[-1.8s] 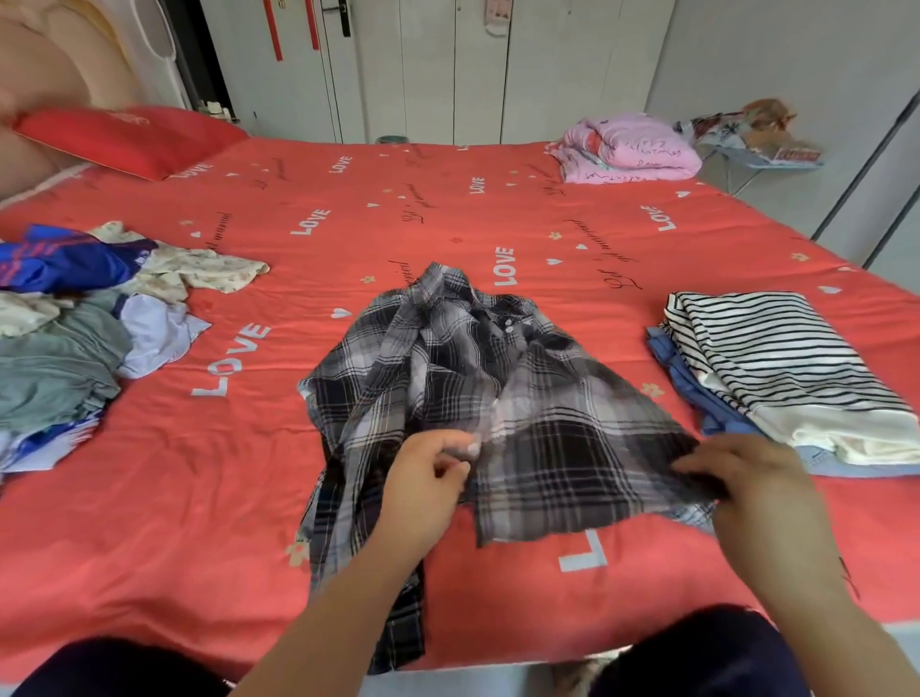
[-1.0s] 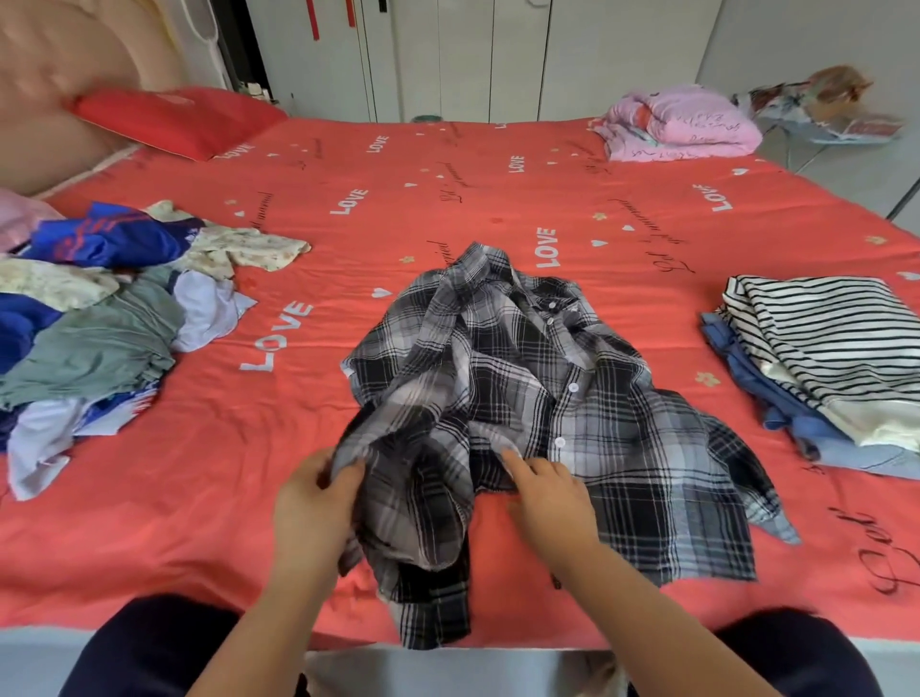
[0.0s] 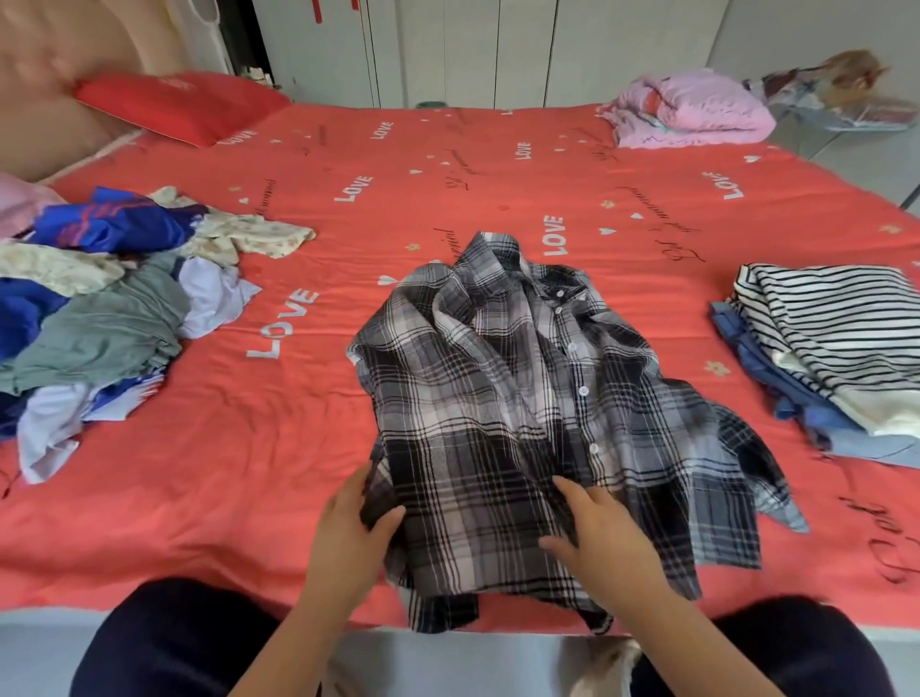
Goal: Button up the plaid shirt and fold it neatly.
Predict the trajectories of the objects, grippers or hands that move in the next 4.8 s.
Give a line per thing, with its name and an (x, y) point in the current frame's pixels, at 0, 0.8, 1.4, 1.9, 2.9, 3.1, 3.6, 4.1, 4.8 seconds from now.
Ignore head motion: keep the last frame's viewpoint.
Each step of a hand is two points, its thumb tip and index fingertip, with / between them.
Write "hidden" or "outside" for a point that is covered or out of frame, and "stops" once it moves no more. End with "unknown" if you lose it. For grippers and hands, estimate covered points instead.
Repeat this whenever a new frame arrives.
black and grey plaid shirt: (532, 410) (534, 411) (512, 413) (510, 414) (511, 413) (511, 411) (505, 428) (501, 429) (495, 433)
left hand: (397, 515)/(372, 461) (391, 476)/(397, 471) (193, 377)/(181, 371) (364, 522)/(374, 474) (469, 579)/(414, 520) (383, 506)/(399, 497) (243, 579)/(253, 525) (278, 513)/(274, 522) (410, 519)/(410, 491)
right hand: (541, 527)/(552, 467) (454, 563)/(457, 472) (452, 552)/(443, 512) (431, 601)/(421, 509) (495, 443)/(480, 459) (495, 452)/(480, 466) (473, 555)/(475, 521) (488, 548)/(514, 494) (558, 547)/(582, 497)

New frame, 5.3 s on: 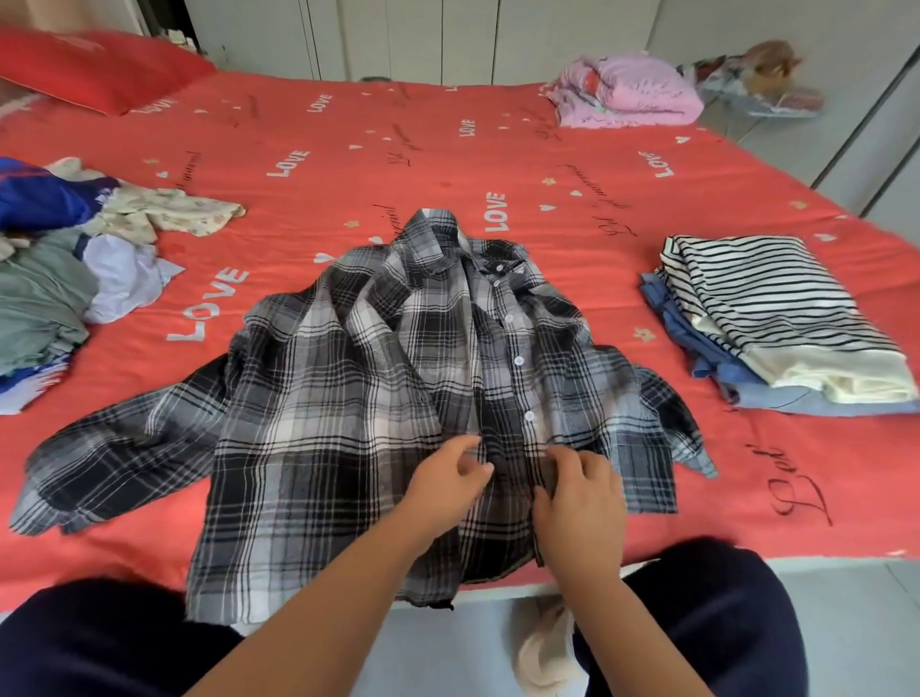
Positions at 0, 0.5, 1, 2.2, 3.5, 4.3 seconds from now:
black and grey plaid shirt: (448, 391) (457, 388) (449, 391) (440, 403) (455, 385) (485, 340)
left hand: (489, 459)/(480, 435) (518, 423)/(526, 444) (508, 433)/(527, 460) (414, 468)/(411, 462) (451, 362)/(451, 341) (494, 307)/(478, 301)
right hand: (541, 498)/(548, 458) (572, 443)/(560, 428) (529, 455)/(519, 443) (704, 513)/(675, 480) (688, 315)/(700, 330) (791, 178)/(787, 174)

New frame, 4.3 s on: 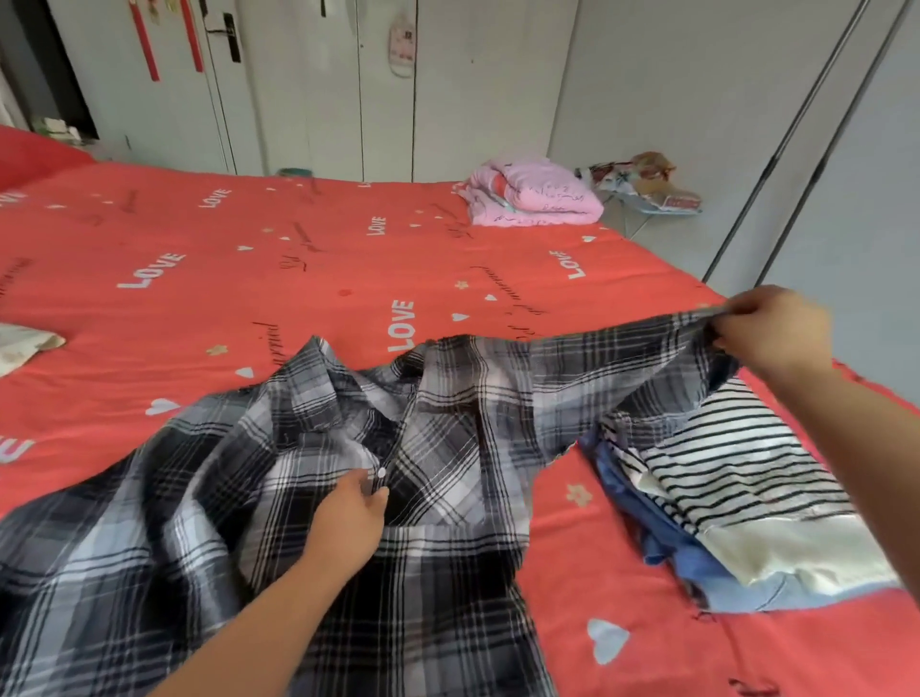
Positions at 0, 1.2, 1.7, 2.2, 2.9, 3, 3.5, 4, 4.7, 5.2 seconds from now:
black and grey plaid shirt: (367, 546) (367, 552) (381, 490) (366, 486) (364, 486) (362, 492) (351, 495) (328, 502) (333, 525) (323, 540)
left hand: (384, 482)/(366, 466) (390, 414)/(373, 404) (386, 314)/(382, 316) (362, 344)/(335, 307) (364, 352)/(353, 354) (379, 375)/(352, 375) (343, 365)/(338, 346) (293, 406)/(293, 408) (309, 396)/(311, 382) (330, 427)/(326, 417)
right hand: (721, 322)/(713, 313) (543, 437)/(534, 432) (456, 393)/(455, 384) (444, 392)/(454, 361) (432, 382)/(431, 375) (422, 391)/(424, 377) (419, 414)/(422, 389) (332, 398)/(330, 380) (347, 419)/(354, 392) (331, 499)/(326, 482)

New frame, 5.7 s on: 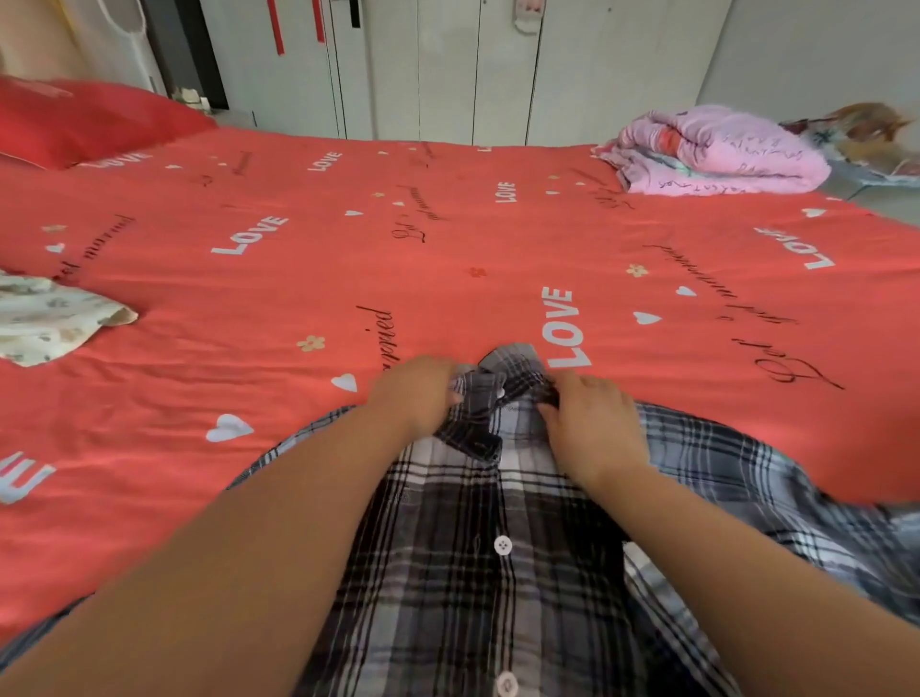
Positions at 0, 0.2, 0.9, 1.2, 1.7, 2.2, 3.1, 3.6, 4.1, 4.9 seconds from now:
black and grey plaid shirt: (496, 604) (491, 599) (501, 566) (496, 587) (489, 554) (487, 552) (487, 558) (486, 559) (485, 563) (486, 578)
left hand: (454, 388)/(449, 376) (415, 339)/(406, 345) (419, 357)/(424, 349) (467, 376)/(446, 360) (464, 388)/(462, 393) (472, 380)/(478, 382) (479, 392)/(482, 395) (478, 401)/(482, 399) (466, 393)/(476, 402) (488, 508)/(466, 479)
right hand: (547, 395)/(552, 373) (562, 389)/(557, 379) (543, 440)/(541, 411) (527, 423)/(524, 385) (498, 405)/(492, 401) (480, 393)/(479, 393) (487, 408)/(488, 399) (481, 398)/(485, 390) (471, 405)/(478, 376) (494, 480)/(487, 463)

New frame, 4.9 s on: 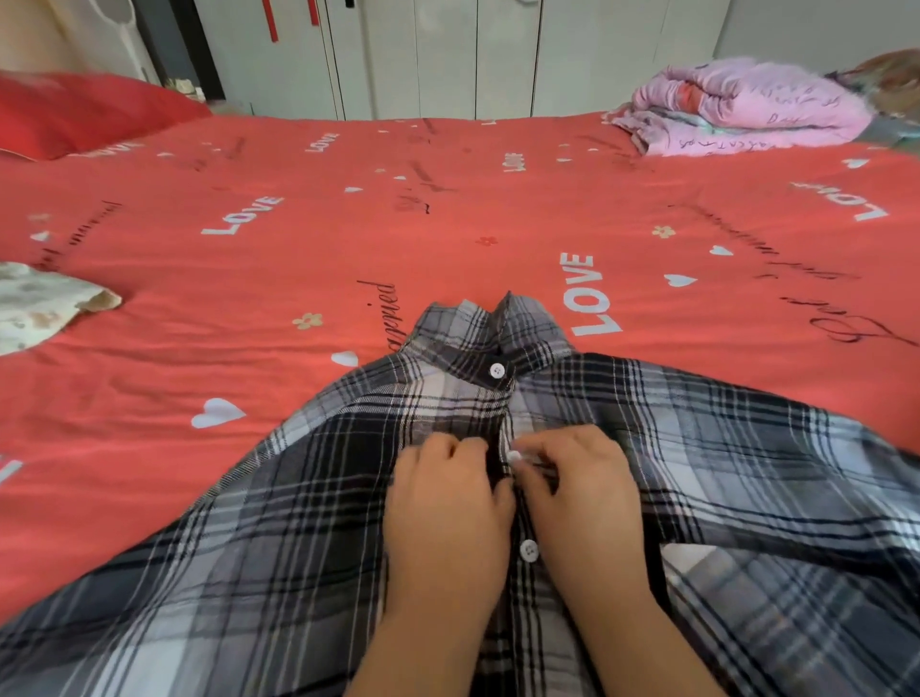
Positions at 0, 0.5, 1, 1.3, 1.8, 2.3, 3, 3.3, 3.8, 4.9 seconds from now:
black and grey plaid shirt: (517, 575) (517, 581) (519, 587) (519, 589) (521, 592) (519, 593) (520, 594) (521, 596) (510, 604) (520, 651)
left hand: (516, 494)/(488, 462) (476, 417)/(486, 414) (503, 427)/(513, 423) (496, 424)/(510, 417) (517, 458)/(518, 426) (520, 453)/(518, 430) (523, 454)/(525, 416) (520, 444)/(521, 419) (495, 436)/(485, 432) (491, 542)/(497, 551)
right hand: (520, 461)/(511, 443) (506, 437)/(507, 444) (499, 449)/(506, 452) (498, 451)/(506, 451) (506, 464)/(513, 445) (503, 471)/(512, 444) (512, 448)/(523, 427) (517, 454)/(521, 425) (522, 456)/(535, 443) (512, 555)/(519, 570)

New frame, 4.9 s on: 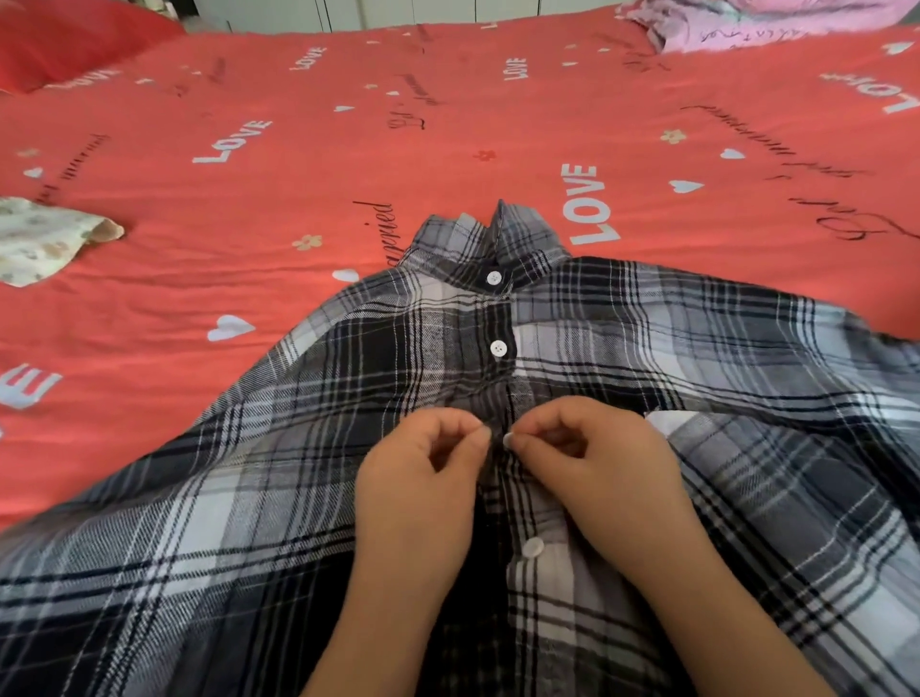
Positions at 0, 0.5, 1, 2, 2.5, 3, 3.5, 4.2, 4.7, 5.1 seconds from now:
black and grey plaid shirt: (510, 510) (514, 518) (512, 518) (513, 563) (513, 573) (506, 570) (509, 579) (513, 574) (517, 572) (505, 572)
left hand: (484, 425)/(490, 431) (513, 436)/(517, 444) (513, 435)/(514, 418) (525, 527)/(493, 515) (536, 568)/(485, 510) (471, 546)/(483, 544) (506, 565)/(516, 563) (520, 572)/(535, 567) (521, 562)/(523, 513) (497, 544)/(475, 511)
right hand: (505, 435)/(509, 445) (505, 439)/(514, 439) (502, 430)/(509, 432) (503, 552)/(501, 545) (513, 564)/(520, 583) (492, 566)/(499, 568) (497, 569)/(516, 549) (504, 557)/(518, 544) (518, 553)/(536, 534) (511, 554)/(523, 547)

